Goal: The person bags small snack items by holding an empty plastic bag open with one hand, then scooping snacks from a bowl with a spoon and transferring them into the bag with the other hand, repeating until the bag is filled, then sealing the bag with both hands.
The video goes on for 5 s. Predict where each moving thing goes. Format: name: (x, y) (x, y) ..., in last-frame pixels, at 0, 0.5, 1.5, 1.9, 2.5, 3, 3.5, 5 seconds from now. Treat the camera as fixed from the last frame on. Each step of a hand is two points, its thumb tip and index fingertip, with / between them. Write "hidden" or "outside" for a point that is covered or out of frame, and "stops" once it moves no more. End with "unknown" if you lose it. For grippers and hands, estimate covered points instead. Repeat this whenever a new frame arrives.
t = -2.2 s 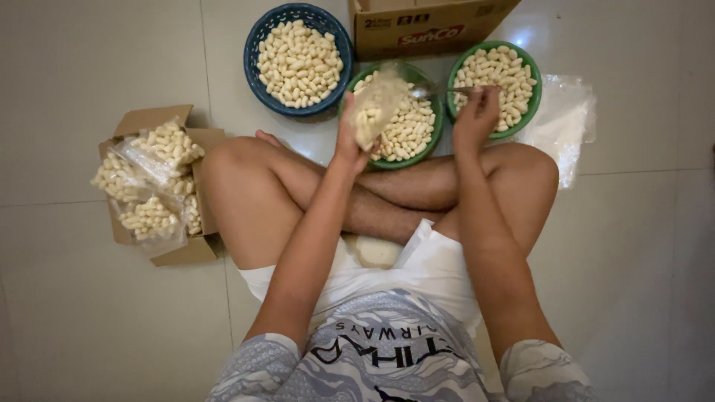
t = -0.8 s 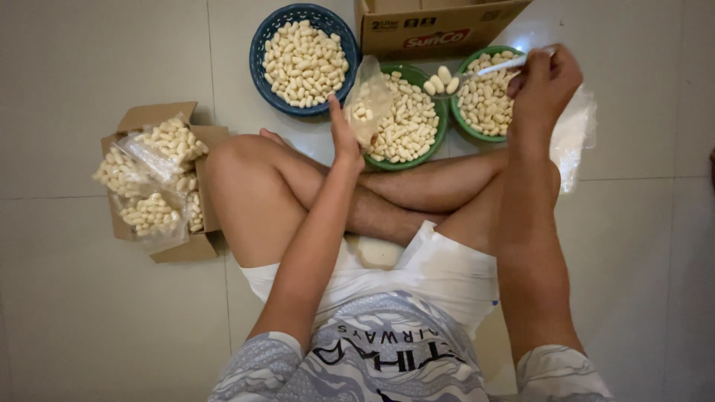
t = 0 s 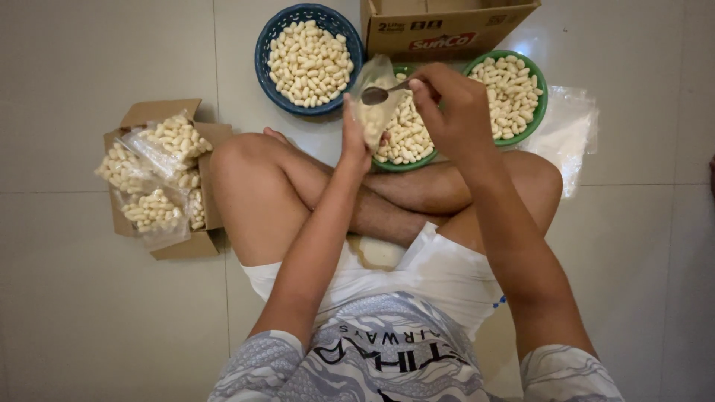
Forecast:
clear plastic snack bag: (374, 103) (384, 102) (381, 105) (388, 108) (389, 119) (391, 108) (391, 110) (372, 117)
metal spoon: (398, 87) (480, 73) (492, 67) (496, 77) (411, 107) (401, 110) (414, 114) (458, 102)
left hand: (344, 95)/(377, 99) (338, 95)/(380, 98) (345, 95)/(377, 86) (351, 95)/(382, 90) (357, 96)/(378, 89) (358, 93)/(383, 87) (357, 93)/(387, 88) (344, 79)/(377, 97)
right hand: (414, 80)/(413, 87) (549, 66)/(536, 76) (548, 71)/(534, 80) (560, 90)/(549, 95) (419, 105)/(426, 104) (419, 105)/(416, 107) (423, 106)/(431, 107) (488, 96)/(481, 101)

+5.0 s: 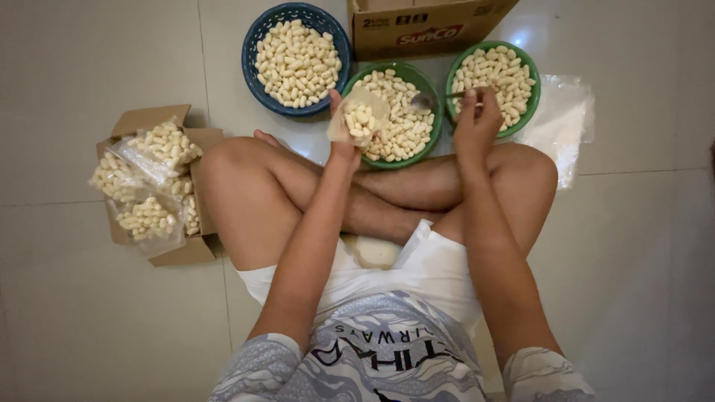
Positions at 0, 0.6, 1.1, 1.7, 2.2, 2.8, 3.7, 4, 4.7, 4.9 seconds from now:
clear plastic snack bag: (360, 116) (366, 109) (364, 110) (374, 102) (375, 108) (374, 102) stops
metal spoon: (446, 97) (420, 114) (436, 108) (464, 48) (435, 59) (441, 91) (430, 107) (427, 106) (434, 107) (439, 107)
left hand: (330, 79)/(364, 96) (330, 86)/(367, 81) (327, 90)/(362, 86) (337, 92)/(366, 91) (338, 92)/(365, 87) stops
right hand: (475, 90)/(469, 95) (443, 104)/(438, 110) (468, 96)/(461, 101) (523, 18)/(514, 37) (489, 42)/(478, 59) (473, 87)/(464, 92) (457, 100)/(450, 103) (456, 98)/(450, 100) (463, 96)/(457, 104) (469, 95)/(462, 104)

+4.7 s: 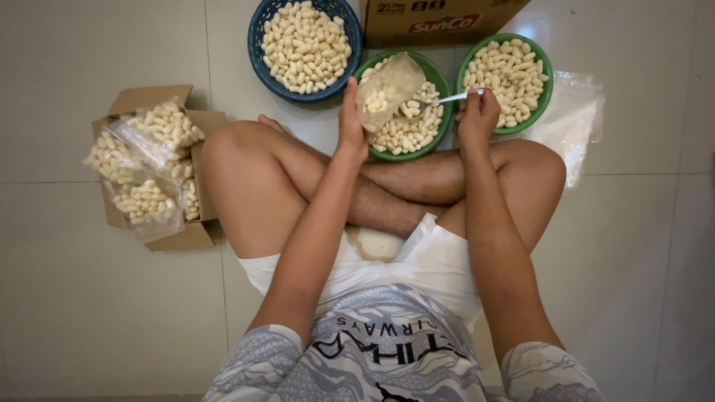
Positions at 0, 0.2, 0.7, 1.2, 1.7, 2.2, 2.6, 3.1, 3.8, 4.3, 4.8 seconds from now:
clear plastic snack bag: (388, 90) (388, 90) (390, 92) (389, 93) (386, 96) (387, 92) (386, 97) (382, 94) (373, 95) (377, 92) (384, 91)
metal spoon: (445, 99) (449, 100) (459, 92) (499, 26) (427, 54) (392, 75) (390, 80) (497, 42) (426, 106) (430, 104) (489, 41)
left hand: (352, 73)/(373, 74) (350, 75)/(372, 75) (350, 80)/(368, 81) (350, 80)/(372, 80) (348, 79)/(369, 80) (353, 77)/(381, 72) (358, 81)/(389, 85) (343, 81)/(378, 81) (339, 76)/(366, 70) (337, 72)/(367, 70) (343, 80)/(370, 80)
right hand: (474, 90)/(468, 97) (481, 89)/(473, 98) (497, 76)/(494, 90) outside/(559, 16) (468, 23)/(467, 46) (414, 63)/(416, 70) (401, 74)/(400, 72) (575, 52)/(555, 61) (455, 97)/(449, 104) (461, 97)/(456, 104) (541, 33)/(535, 46)

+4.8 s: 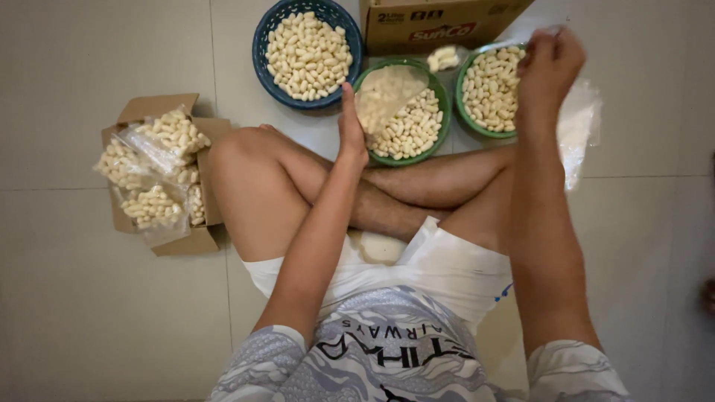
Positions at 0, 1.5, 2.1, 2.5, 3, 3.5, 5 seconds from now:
metal spoon: (489, 47) (431, 101) (437, 101) (490, 55) (439, 56) (466, 74) (475, 85)
right hand: (540, 38)/(534, 51) (458, 95)/(454, 100) (469, 100)/(464, 108) (544, 46)/(541, 73) (489, 39)/(479, 61) (512, 74)/(502, 82) (517, 80)/(514, 94)

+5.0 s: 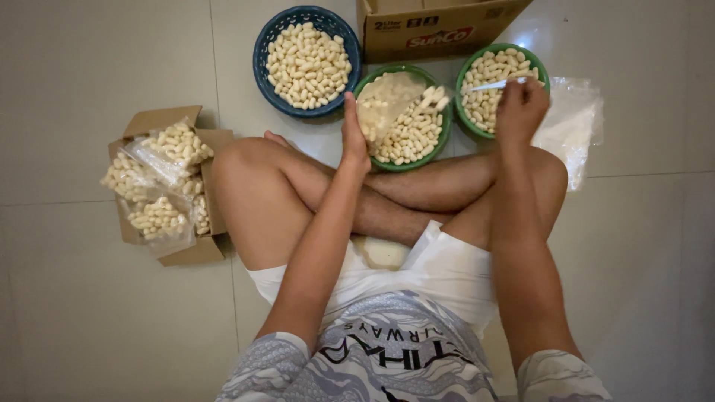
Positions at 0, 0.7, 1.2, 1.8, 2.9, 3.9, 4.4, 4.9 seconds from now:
clear plastic snack bag: (387, 105) (385, 98) (382, 101) (377, 100) (320, 81) (374, 103) stops
metal spoon: (475, 88) (450, 42) (442, 56) (490, 38) (412, 89) (436, 117) (439, 113) (442, 112)
left hand: (346, 88)/(370, 92) (349, 94)/(375, 93) (347, 95)/(372, 91) (341, 93)/(373, 85) (290, 84)/(312, 73) (322, 83)/(368, 87) (320, 81)/(364, 81) (319, 79)/(356, 80)
right hand: (517, 81)/(515, 95) (504, 23)/(498, 51) (490, 41)/(482, 60) (559, 37)/(541, 48) (443, 78)/(440, 92) (454, 110)/(452, 116) (466, 105)/(460, 111) (472, 104)/(465, 111)

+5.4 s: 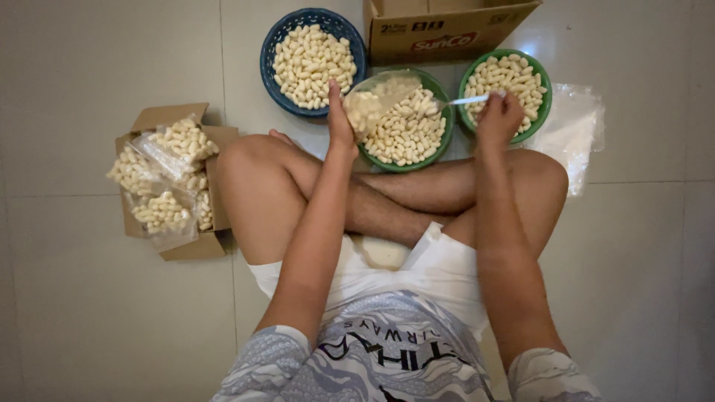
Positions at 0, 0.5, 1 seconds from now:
metal spoon: (458, 102) (468, 23) (414, 62)
left hand: (331, 69)/(359, 79) (333, 84)/(358, 82) (339, 84)/(366, 83)
right hand: (496, 92)/(491, 101) outside/(531, 14) (449, 36)/(452, 56)

